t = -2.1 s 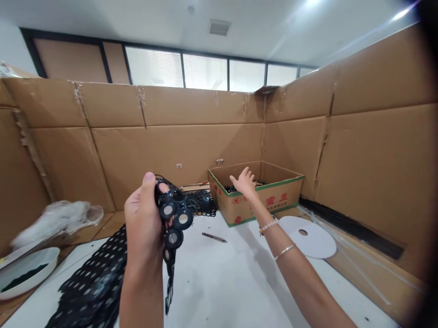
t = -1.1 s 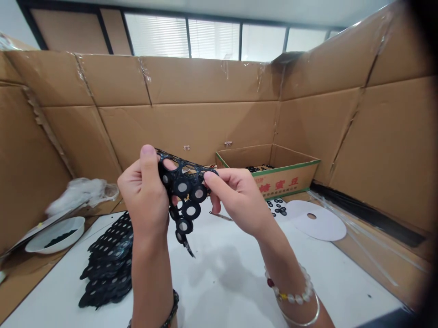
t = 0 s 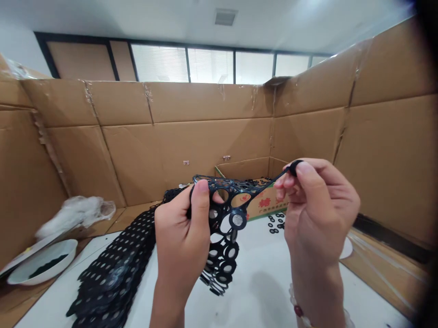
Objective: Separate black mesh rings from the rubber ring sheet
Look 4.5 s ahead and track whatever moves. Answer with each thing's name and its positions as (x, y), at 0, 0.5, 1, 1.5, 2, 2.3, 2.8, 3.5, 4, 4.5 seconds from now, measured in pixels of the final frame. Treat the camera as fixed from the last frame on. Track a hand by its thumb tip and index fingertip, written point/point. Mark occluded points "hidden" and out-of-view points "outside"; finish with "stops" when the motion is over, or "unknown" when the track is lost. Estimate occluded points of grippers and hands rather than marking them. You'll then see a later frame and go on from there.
black rubber ring sheet: (222, 232) (164, 230) (116, 228) (203, 198) (210, 229) (212, 227) (212, 225) (219, 226) (220, 255) (215, 255)

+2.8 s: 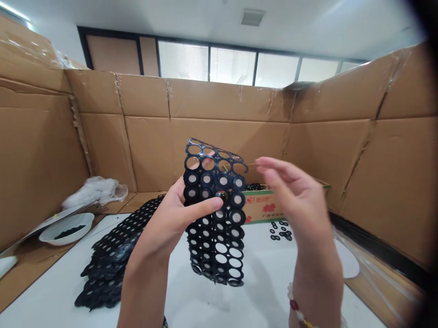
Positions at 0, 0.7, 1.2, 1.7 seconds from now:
black rubber ring sheet: (216, 214) (222, 215) (220, 242) (216, 241)
left hand: (223, 199)/(214, 160) (236, 200)/(232, 193) (238, 220)/(234, 226) (231, 194)/(226, 228)
right hand: (264, 170)/(262, 159) (231, 201)/(230, 176) (214, 193)/(237, 196) (222, 191)/(233, 210)

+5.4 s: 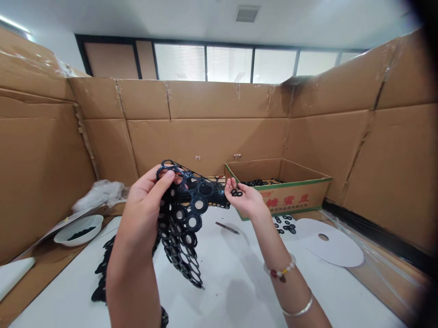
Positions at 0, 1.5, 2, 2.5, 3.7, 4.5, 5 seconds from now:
black rubber ring sheet: (183, 217) hidden hidden (147, 209) (153, 208) (152, 211) (149, 209)
handful of black mesh rings: (236, 192) (239, 238) (238, 234) (237, 240) (231, 237) (230, 234) (227, 231)
right hand: (237, 177)/(231, 174) (231, 210)/(197, 194) (235, 244)/(197, 192) (214, 210)/(200, 188) (225, 216)/(201, 191) (221, 222)/(210, 166) (228, 190)/(208, 166)

